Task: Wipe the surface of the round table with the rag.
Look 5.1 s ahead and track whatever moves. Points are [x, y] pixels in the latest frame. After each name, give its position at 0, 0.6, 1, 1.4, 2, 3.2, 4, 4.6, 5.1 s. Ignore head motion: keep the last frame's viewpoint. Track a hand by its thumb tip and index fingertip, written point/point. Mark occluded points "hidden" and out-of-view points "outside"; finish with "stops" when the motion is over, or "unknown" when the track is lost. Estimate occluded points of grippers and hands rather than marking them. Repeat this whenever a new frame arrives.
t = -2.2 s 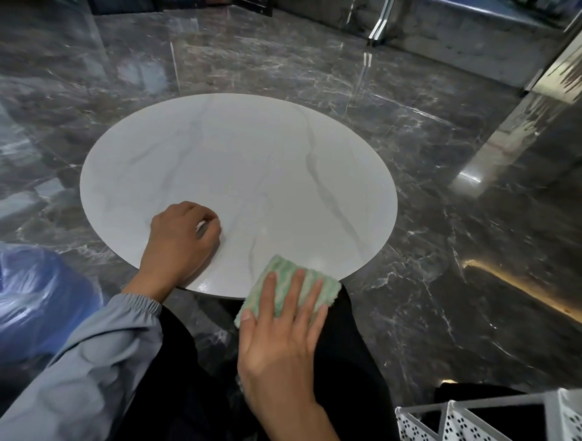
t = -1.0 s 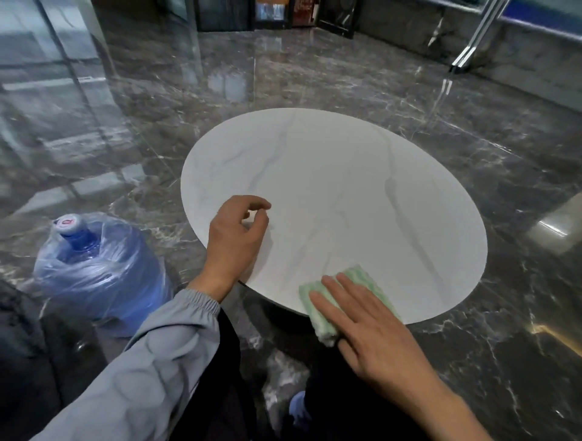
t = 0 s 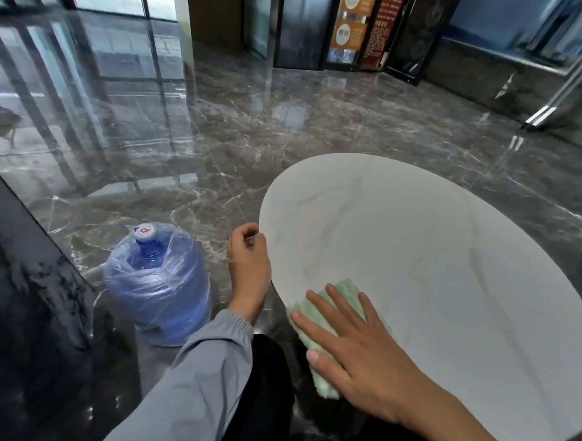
green checkered rag: [336, 332] [284, 207] [306, 235] [305, 219] [298, 178] [384, 190] [403, 213] [426, 196] [301, 166]
left hand: [262, 235]/[263, 225] [247, 215]/[256, 213] [267, 195]/[263, 196] [270, 205]/[264, 216] [273, 206]/[268, 218] [310, 218]/[305, 214] stops
right hand: [310, 350]/[293, 313] [266, 207]/[260, 191] [287, 241]/[277, 218] [289, 220]/[278, 201] [282, 178]/[273, 167] [368, 187]/[367, 175] [388, 208]/[386, 194] [411, 192]/[411, 183] [288, 163]/[283, 159]

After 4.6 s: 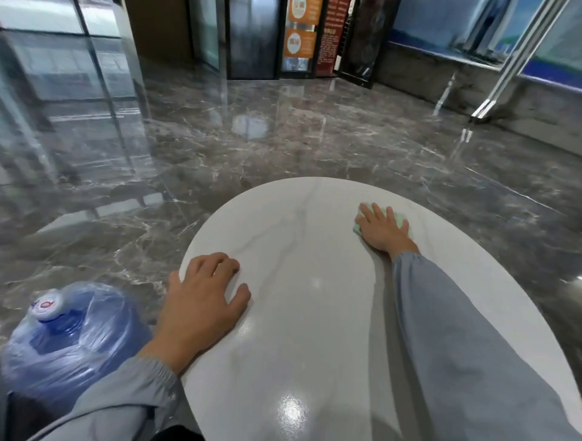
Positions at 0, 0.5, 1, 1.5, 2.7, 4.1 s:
green checkered rag: [379, 222] [238, 203] [353, 198] [361, 195] [419, 228] [445, 267]
left hand: [243, 285]/[237, 272] [241, 284]/[236, 273] [250, 261]/[237, 256] [249, 264]/[241, 255] [252, 264]/[242, 254] [252, 265]/[230, 248]
right hand: [362, 219]/[362, 207] [220, 203]/[217, 196] [337, 194]/[338, 187] [346, 190]/[347, 182] [397, 222]/[401, 211] [421, 261]/[423, 244]

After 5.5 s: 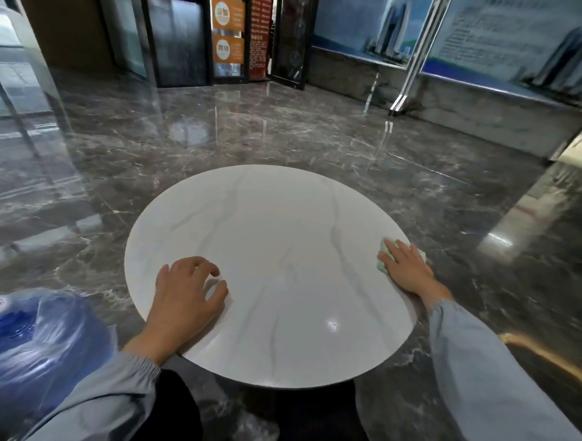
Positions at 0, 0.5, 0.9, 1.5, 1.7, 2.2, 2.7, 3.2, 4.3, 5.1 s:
green checkered rag: [401, 259] [242, 267] [195, 310] [395, 298] [318, 322] [329, 344] [306, 352] [311, 357] [268, 355] [308, 352]
left hand: [220, 281]/[215, 281] [156, 278]/[156, 267] [138, 284]/[137, 275] [198, 288]/[194, 284] [196, 287]/[193, 284] [199, 289]/[195, 291] [200, 288]/[197, 292] [200, 289]/[198, 293] [201, 291]/[198, 293] [207, 294]/[198, 291]
right hand: [381, 254]/[386, 242] [217, 271]/[214, 250] [161, 327]/[155, 296] [372, 299]/[371, 276] [291, 327]/[284, 296] [312, 352]/[302, 316] [277, 365]/[268, 328] [304, 396]/[284, 361] [255, 382]/[222, 350] [284, 390]/[284, 335]

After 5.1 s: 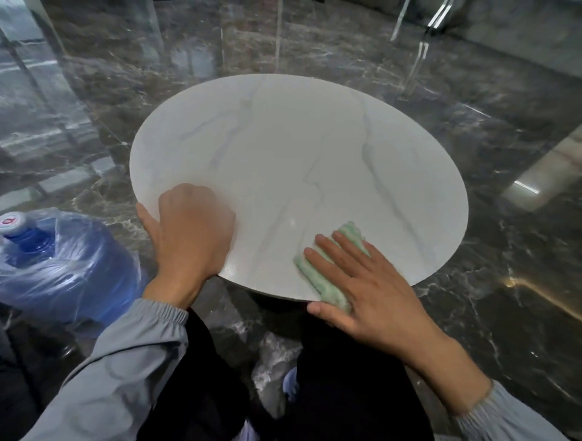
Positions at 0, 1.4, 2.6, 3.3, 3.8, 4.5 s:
green checkered rag: [338, 267] [434, 214] [377, 227] [393, 223] [424, 214] [402, 248]
left hand: [222, 206]/[212, 204] [272, 224]/[262, 219] [266, 220]/[261, 220] stops
right hand: [312, 303]/[310, 251] [418, 205]/[416, 186] [358, 229]/[345, 200] [375, 221]/[365, 195] [407, 206]/[402, 186] [386, 244]/[373, 217]

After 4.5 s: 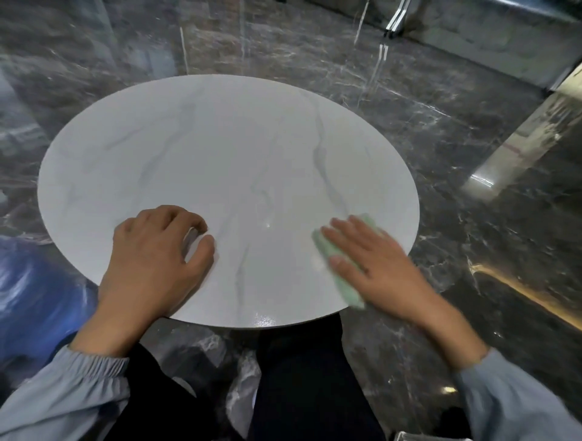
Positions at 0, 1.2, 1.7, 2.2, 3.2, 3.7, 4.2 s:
green checkered rag: [352, 259] [382, 190] [289, 187] [326, 181] [367, 163] [258, 154] [306, 149]
left hand: [204, 240]/[200, 236] [179, 226]/[186, 228] [166, 221]/[171, 218] [146, 215]/[157, 212] [184, 231]/[180, 226] [175, 225]/[173, 220] [178, 225]/[172, 224]
right hand: [335, 257]/[324, 227] [365, 183]/[370, 169] [270, 189]/[268, 168] [308, 178]/[308, 159] [349, 158]/[354, 146] [241, 155]/[236, 136] [286, 150]/[287, 135]

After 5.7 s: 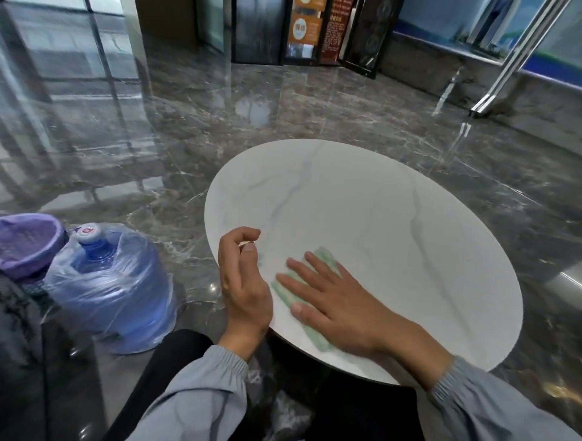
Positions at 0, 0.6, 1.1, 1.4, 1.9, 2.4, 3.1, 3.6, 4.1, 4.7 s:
green checkered rag: [312, 296] [296, 283] [291, 278] [273, 267] [255, 245] [284, 305] [247, 201] [241, 187] [244, 200] [271, 211]
left hand: [245, 248]/[257, 235] [277, 260]/[281, 250] [317, 274]/[313, 236] [304, 271]/[293, 234] [276, 242]/[274, 214] [313, 314]/[320, 272] [265, 198]/[262, 178] [259, 185]/[256, 166] [262, 197]/[264, 176] [289, 215]/[297, 192]
right hand: [294, 303]/[278, 271] [323, 281]/[322, 257] [334, 320]/[341, 297] [335, 321]/[341, 303] [334, 324]/[339, 301] [335, 323]/[340, 302] [295, 255]/[300, 238] stops

